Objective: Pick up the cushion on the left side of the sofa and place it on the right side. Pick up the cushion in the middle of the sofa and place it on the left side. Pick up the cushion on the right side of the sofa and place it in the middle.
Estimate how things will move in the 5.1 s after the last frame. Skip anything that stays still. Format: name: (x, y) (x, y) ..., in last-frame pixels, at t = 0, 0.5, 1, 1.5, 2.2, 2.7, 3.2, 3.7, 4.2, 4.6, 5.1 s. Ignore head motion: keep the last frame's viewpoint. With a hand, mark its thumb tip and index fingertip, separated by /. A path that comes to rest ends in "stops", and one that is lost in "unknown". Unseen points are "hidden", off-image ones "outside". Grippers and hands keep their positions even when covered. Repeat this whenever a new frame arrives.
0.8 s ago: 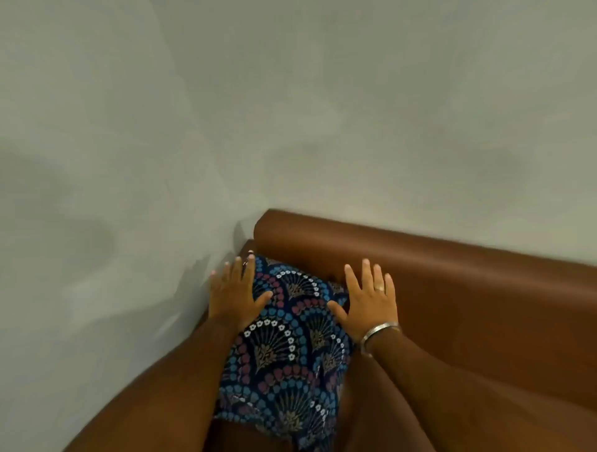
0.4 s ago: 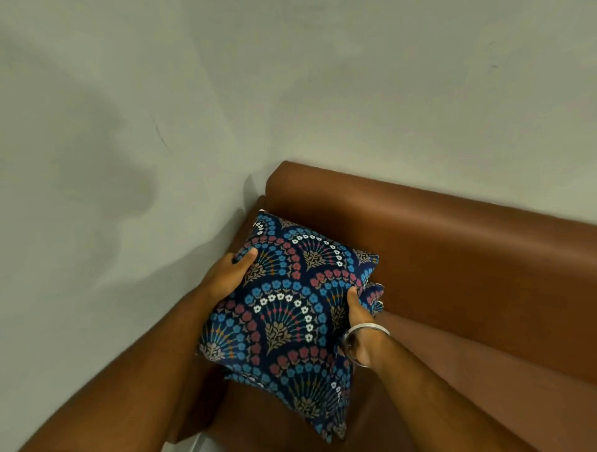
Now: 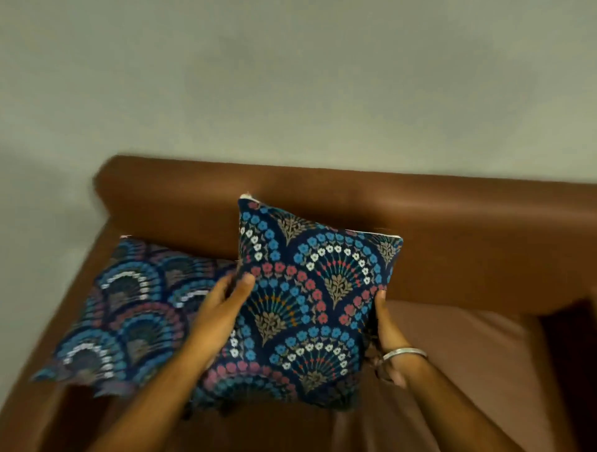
blue patterned cushion: (303, 308) (559, 300) (481, 298) (481, 298) (481, 298) (481, 298) (481, 298) (481, 298) (481, 298) (545, 307) (563, 308)
blue patterned cushion: (135, 317) (135, 317) (135, 317) (122, 326) (343, 292) (370, 297) stops
blue patterned cushion: hidden hidden (160, 333) (160, 333) (160, 333) (160, 333) (186, 320) (200, 281) (190, 289) stops
left hand: (253, 273)/(250, 274) (530, 291)/(475, 278) (284, 305)/(270, 287) (80, 280)/(93, 294) (293, 278)/(281, 271) (155, 303)/(146, 305) (111, 267)/(116, 276) (62, 244)/(77, 248) (146, 300)/(133, 294) (472, 344)/(468, 335) (496, 285)/(503, 293)
right hand: (376, 289)/(352, 302) outside/(586, 292) (329, 322)/(346, 308) (180, 297)/(207, 313) (392, 283)/(395, 282) (240, 348)/(249, 346) (186, 293)/(205, 299) (176, 279)/(194, 282) (279, 332)/(298, 320) (580, 328)/(594, 330) outside

